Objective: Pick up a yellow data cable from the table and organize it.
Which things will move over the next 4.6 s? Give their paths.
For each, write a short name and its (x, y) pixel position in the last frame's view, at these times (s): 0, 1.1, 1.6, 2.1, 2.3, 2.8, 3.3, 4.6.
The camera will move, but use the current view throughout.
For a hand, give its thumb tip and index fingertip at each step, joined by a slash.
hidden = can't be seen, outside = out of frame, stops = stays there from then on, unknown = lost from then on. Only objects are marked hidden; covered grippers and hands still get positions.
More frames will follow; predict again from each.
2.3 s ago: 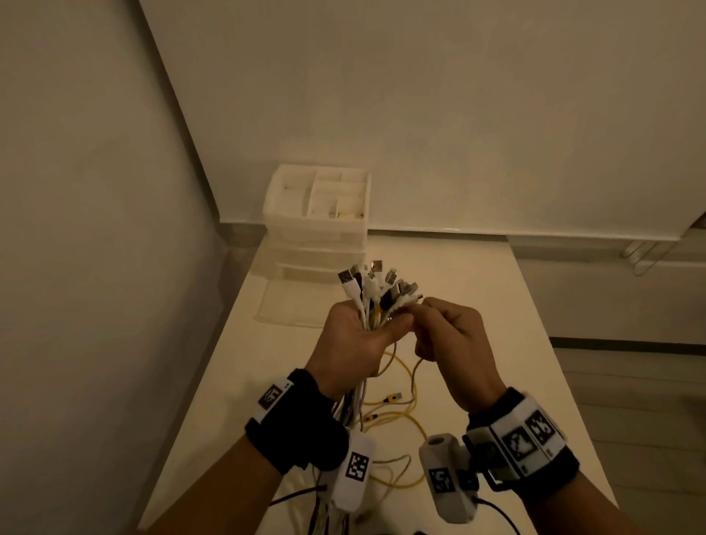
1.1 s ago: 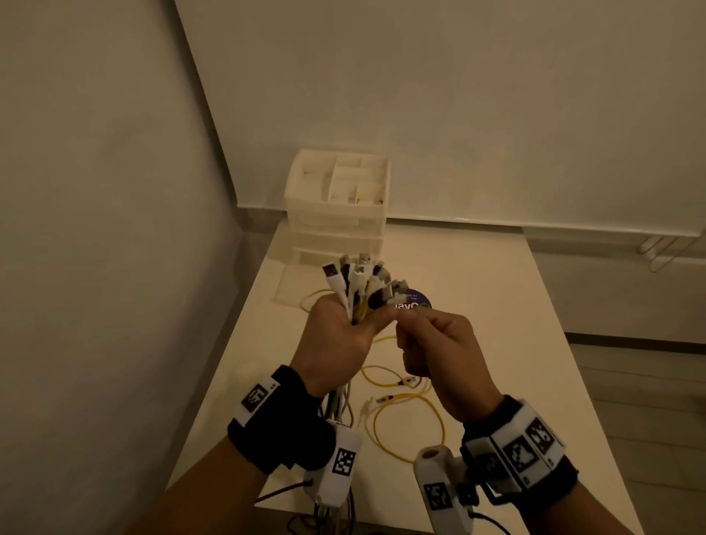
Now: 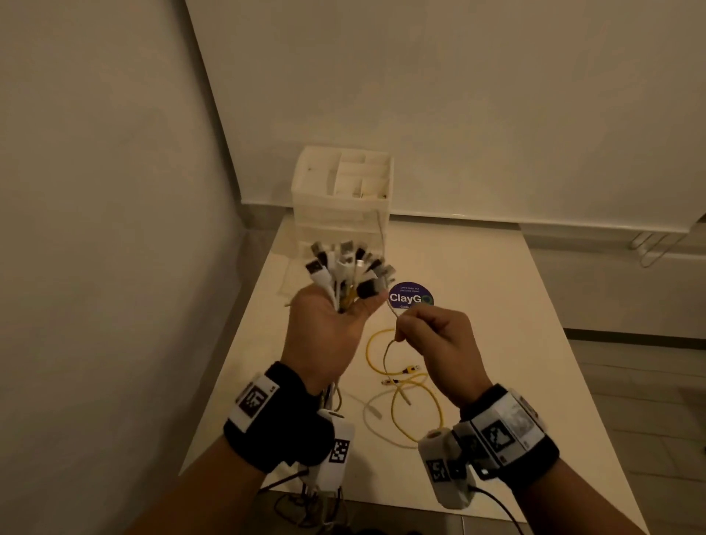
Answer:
bundle of data cables: (344, 289) (299, 258) (271, 277) (293, 297) (310, 317) (271, 305) (292, 279) (362, 278)
yellow data cable: (406, 388) (406, 388) (406, 388) (406, 388) (406, 388) (406, 388) (406, 388) (408, 332)
left hand: (380, 292)/(375, 290) (336, 240)/(313, 263) (308, 272)/(298, 300) (328, 283)/(302, 323) (352, 308)/(321, 348) (311, 294)/(276, 327) (321, 276)/(289, 299) (369, 255)/(378, 271)
right hand: (405, 322)/(403, 344) (420, 328)/(427, 339) (516, 475)/(522, 477) (425, 473)/(435, 398) (288, 419)/(293, 375) (305, 471)/(331, 494) (353, 496)/(356, 465) (438, 287)/(435, 277)

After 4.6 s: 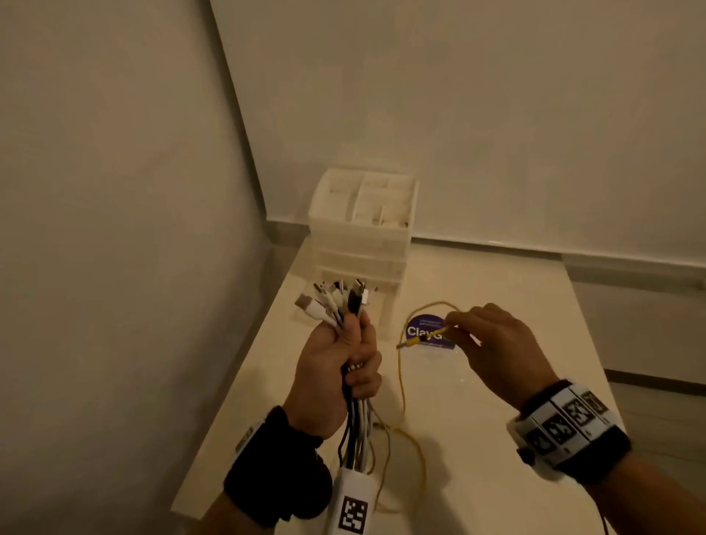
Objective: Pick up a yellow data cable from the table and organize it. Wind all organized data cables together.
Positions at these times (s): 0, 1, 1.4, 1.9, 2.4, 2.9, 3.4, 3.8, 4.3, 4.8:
bundle of data cables: (349, 336) (312, 279) (423, 352) (304, 297) (401, 343) (310, 294) (400, 368) (318, 323) (273, 328) (292, 351)
yellow data cable: (404, 397) (420, 411) (448, 463) (405, 330) (468, 420) (400, 354) (408, 483) (390, 372) (373, 475) outside
left hand: (358, 312)/(369, 327) (317, 243)/(331, 274) (459, 370)/(465, 361) (339, 279)/(337, 304) (440, 353)/(450, 340) (346, 280)/(337, 313) (433, 382)/(437, 367) (362, 315)/(356, 338) (311, 319)/(317, 338) (323, 343)/(281, 362)
right hand: (448, 339)/(445, 328) (458, 435)/(473, 473) (473, 365)/(500, 406) (479, 389)/(470, 430) (467, 369)/(486, 409) (451, 392)/(452, 437) (440, 383)/(463, 427) (444, 420)/(438, 460) outside outside

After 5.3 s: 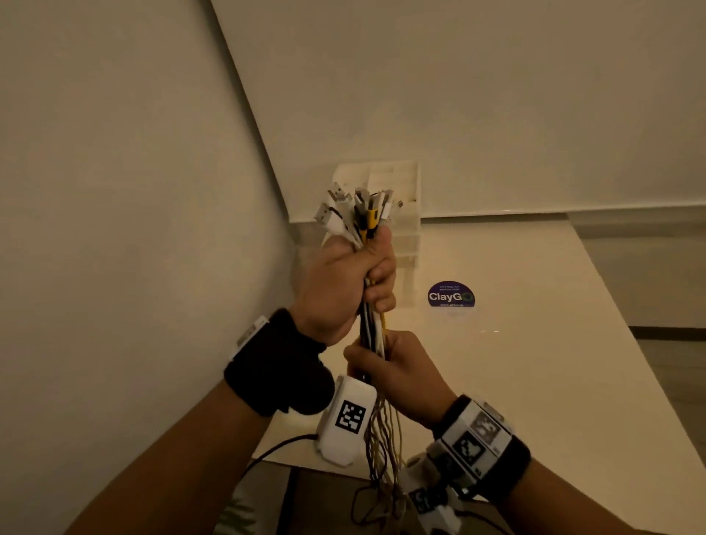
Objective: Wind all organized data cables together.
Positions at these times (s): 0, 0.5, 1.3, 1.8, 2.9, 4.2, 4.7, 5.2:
bundle of data cables: (366, 276) (346, 251) (316, 245) (324, 254) (242, 266) hidden hidden (445, 299)
yellow data cable: (383, 322) (360, 252) (327, 237) (354, 272) (247, 248) hidden hidden (430, 296)
left hand: (385, 227)/(374, 265) (309, 114)/(308, 161) (259, 75)/(256, 123) (292, 117)/(294, 178) (128, 110)/(136, 153) unknown
right hand: (344, 347)/(355, 372) (364, 384)/(389, 411) (383, 435)/(418, 448) (382, 429)/(397, 334) (342, 401)/(372, 417) unknown

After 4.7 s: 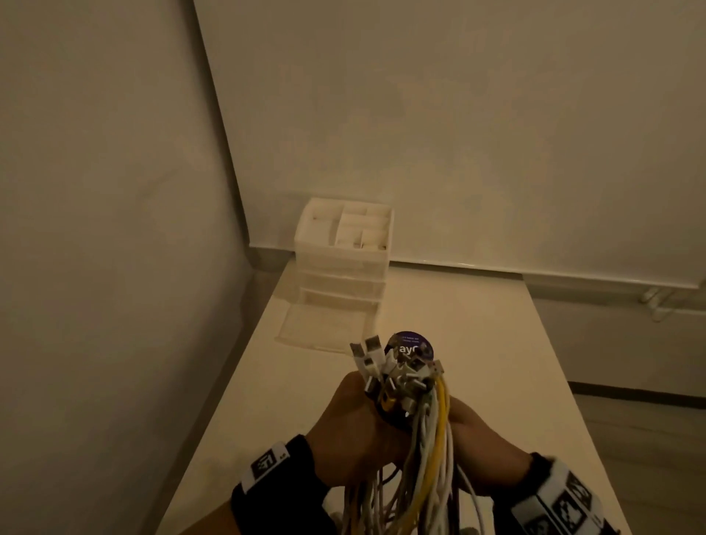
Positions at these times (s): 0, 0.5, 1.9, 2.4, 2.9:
bundle of data cables: hidden (428, 402) (400, 396) (399, 322) (372, 292)
yellow data cable: hidden (411, 396) (399, 471) (470, 307) (436, 267)

